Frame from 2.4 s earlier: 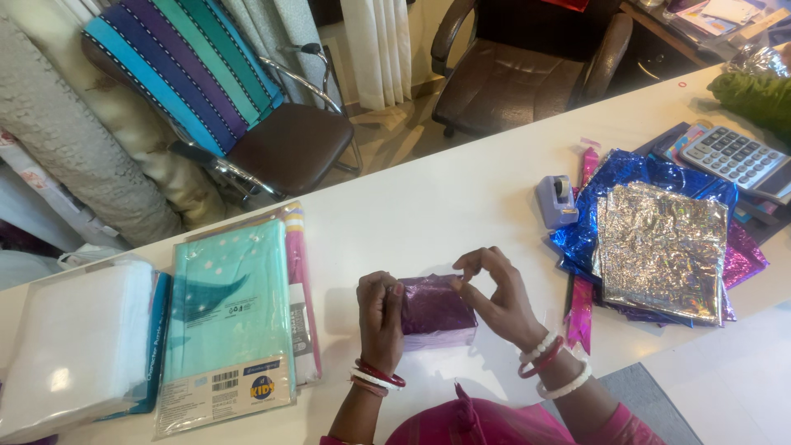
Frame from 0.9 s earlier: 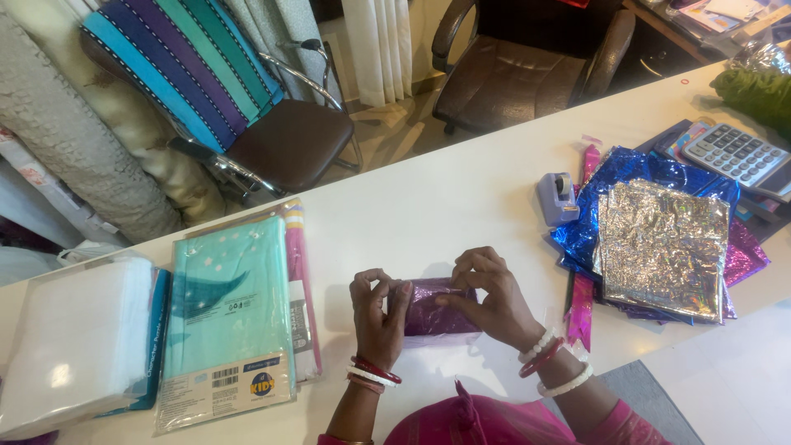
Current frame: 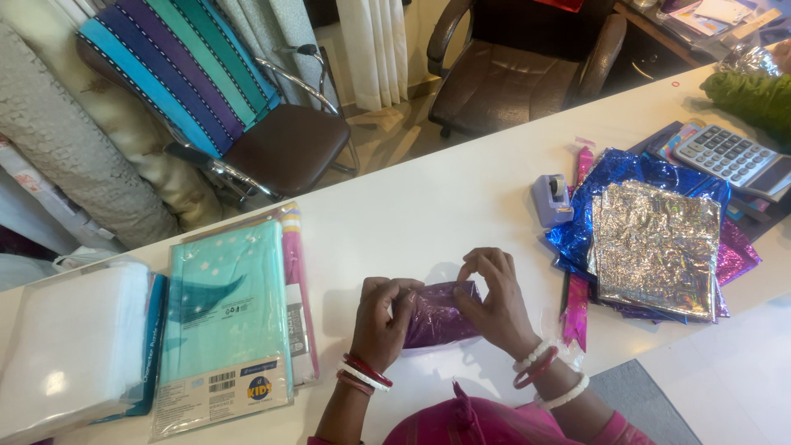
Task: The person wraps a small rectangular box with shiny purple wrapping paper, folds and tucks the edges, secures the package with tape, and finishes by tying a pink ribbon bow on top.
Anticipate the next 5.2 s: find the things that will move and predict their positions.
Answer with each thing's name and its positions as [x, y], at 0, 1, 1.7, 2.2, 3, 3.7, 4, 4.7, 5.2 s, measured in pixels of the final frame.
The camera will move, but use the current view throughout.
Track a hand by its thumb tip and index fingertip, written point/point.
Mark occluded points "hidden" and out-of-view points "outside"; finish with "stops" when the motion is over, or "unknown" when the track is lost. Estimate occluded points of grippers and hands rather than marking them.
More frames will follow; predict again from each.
box wrapped in shiny purple paper: [438, 315] [433, 315] [432, 311] [430, 309] [425, 301] [426, 301] [426, 303] [426, 308] [432, 310]
left hand: [410, 294]/[417, 287] [425, 309]/[408, 311] [400, 298]/[396, 298] [398, 296]/[394, 295] [436, 323]/[417, 288] [437, 325]/[416, 289] [437, 328]/[417, 291] [438, 333]/[418, 295] [444, 337]/[427, 301]
right hand: [459, 290]/[463, 283] [440, 309]/[457, 305] [446, 292]/[455, 297] [445, 287]/[454, 282] [554, 187]/[561, 192] [564, 206]/[559, 209] [559, 209]/[556, 213] [548, 222]/[546, 224] [461, 290]/[457, 296]

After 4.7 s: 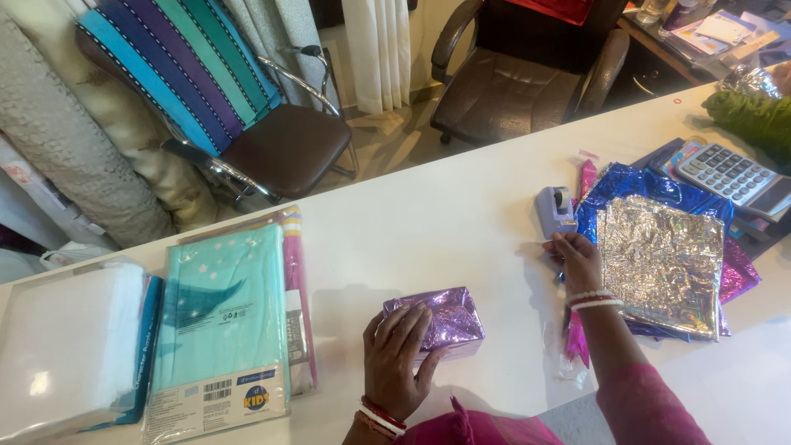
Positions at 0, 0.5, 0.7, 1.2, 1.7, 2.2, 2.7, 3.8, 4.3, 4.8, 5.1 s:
box wrapped in shiny purple paper: [434, 323] [441, 326] [442, 329] [445, 328] [445, 328] [441, 326] [441, 328] [439, 326] [441, 326] [437, 327] [424, 340]
left hand: [446, 349]/[427, 309] [452, 354]/[436, 316] [454, 355]/[440, 317] [458, 358]/[446, 323] [457, 357]/[442, 321] [451, 356]/[435, 319] [452, 356]/[435, 319] [451, 355]/[433, 317] [451, 355]/[433, 318] [413, 334]/[398, 298] [418, 342]/[376, 305]
right hand: [556, 236]/[553, 237] [470, 304]/[465, 311] [464, 308]/[462, 315] [470, 313]/[477, 287] [465, 321]/[491, 302] [569, 212]/[568, 215] [563, 213]/[573, 218] [572, 231]/[570, 231] [557, 237]/[559, 243] [514, 265]/[507, 270] [417, 320]/[412, 318]

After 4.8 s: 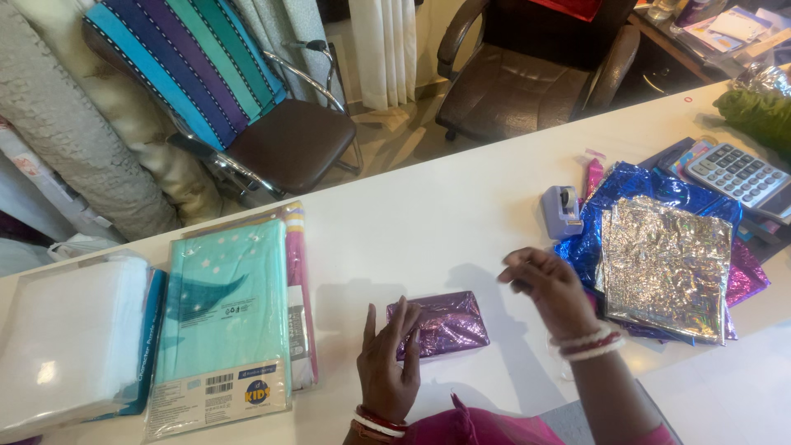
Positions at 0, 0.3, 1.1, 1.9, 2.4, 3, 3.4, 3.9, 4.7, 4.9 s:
box wrapped in shiny purple paper: [439, 325] [425, 339] [439, 330] [440, 331] [440, 333] [444, 328] [442, 325] [435, 312] [424, 248] [424, 248]
left hand: [414, 332]/[400, 296] [419, 340]/[378, 303] [418, 330]/[407, 300] [412, 316]/[410, 319] [401, 309]/[394, 311] [391, 319]/[394, 312] [397, 305]/[378, 287] [371, 296]/[385, 294] [411, 316]/[388, 293] [415, 340]/[415, 341]
right hand: [517, 265]/[510, 269] [419, 318]/[414, 317] [422, 330]/[425, 330] [427, 324]/[426, 326] [419, 318]/[426, 303] [416, 311]/[427, 316] [422, 319]/[426, 312] [458, 332]/[476, 273] [506, 305]/[505, 301] [569, 345]/[580, 341]

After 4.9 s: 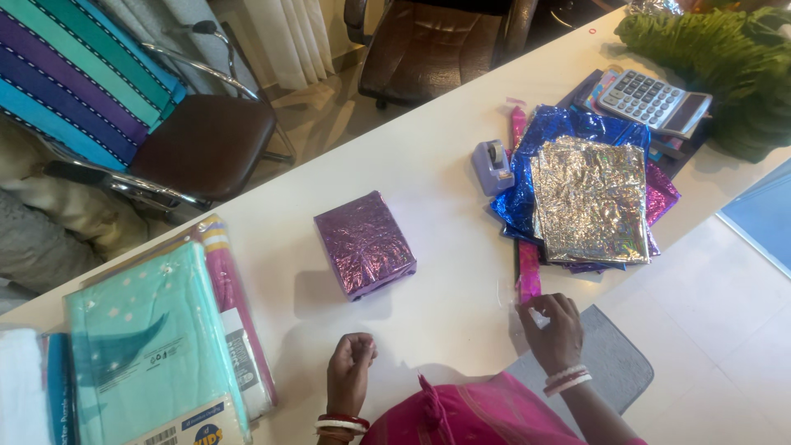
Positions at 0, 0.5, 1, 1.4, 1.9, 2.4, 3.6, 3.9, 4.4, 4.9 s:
pink pull-bow ribbon: [528, 260] [528, 260] [528, 260] [528, 260] [511, 252] [511, 254] [440, 348] [366, 373] [385, 349] [379, 371]
left hand: [372, 340]/[373, 340] [480, 345]/[480, 315] [473, 366]/[490, 330] [472, 365]/[491, 328] [471, 364]/[489, 327] [472, 363]/[490, 328] [431, 384]/[432, 346] [376, 375]/[361, 325] [357, 341]/[389, 329] [379, 351]/[397, 344]
right hand: [519, 308]/[528, 303] [501, 315]/[507, 289] [506, 290]/[505, 276] [505, 292]/[507, 282] [518, 283]/[516, 278] [518, 283]/[517, 280] [429, 420]/[422, 412] [393, 361]/[389, 358] [426, 315]/[425, 315] [390, 394]/[361, 353]

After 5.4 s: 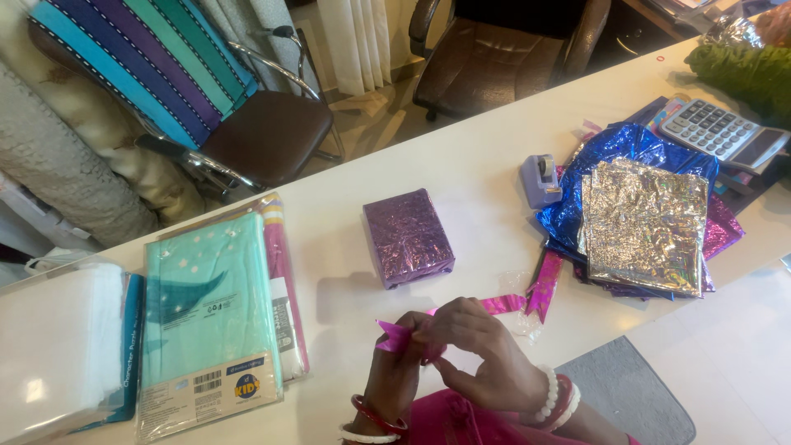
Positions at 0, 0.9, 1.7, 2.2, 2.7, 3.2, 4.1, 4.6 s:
pink pull-bow ribbon: [423, 336] [428, 337] [430, 349] [428, 327] [415, 312] [412, 314] [415, 297] [407, 291]
left hand: [426, 324]/[439, 330] [424, 341]/[425, 324] [437, 367]/[419, 342] [437, 339]/[423, 332] [398, 325]/[389, 341] [432, 334]/[424, 316] [424, 311]/[419, 313] [414, 301]/[412, 301]
right hand: [441, 366]/[419, 334] [437, 357]/[433, 330] [440, 356]/[439, 345] [434, 346]/[431, 341] [435, 325]/[435, 317] [433, 332]/[433, 326] [595, 369]/[599, 372] [787, 413]/[776, 378]

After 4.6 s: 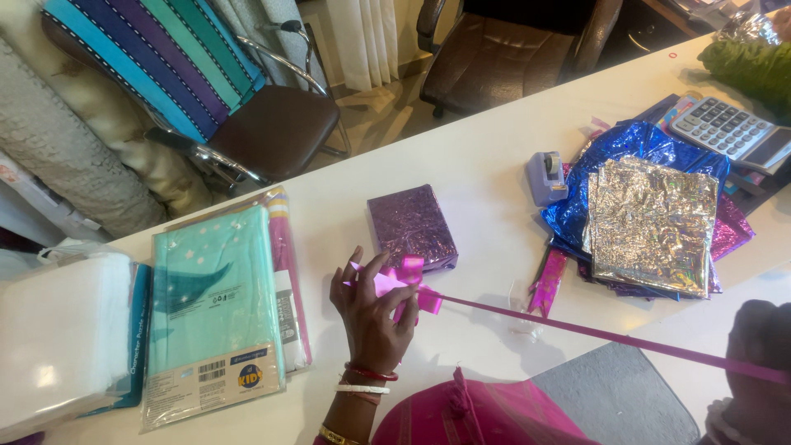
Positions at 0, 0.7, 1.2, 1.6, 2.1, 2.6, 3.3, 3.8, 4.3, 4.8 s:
pink pull-bow ribbon: [409, 284] [421, 228] [419, 221] [420, 224] [421, 225] [422, 224] [418, 222] [421, 230] [418, 229] [423, 234]
left hand: [416, 295]/[413, 295] [424, 235]/[423, 230] [423, 232]/[421, 224] [424, 235]/[423, 225] [424, 234]/[423, 225] [425, 235]/[422, 225] [407, 234]/[408, 220] [413, 237]/[422, 251] [438, 260]/[435, 272] [415, 272]/[416, 277]
right hand: [789, 410]/[778, 375] [569, 362]/[555, 334] [551, 171]/[561, 184] [555, 174]/[557, 183] [558, 197]/[554, 203] [549, 198]/[548, 205] [455, 252]/[432, 233] [437, 284]/[427, 240] [461, 272]/[437, 257] [460, 258]/[455, 245]

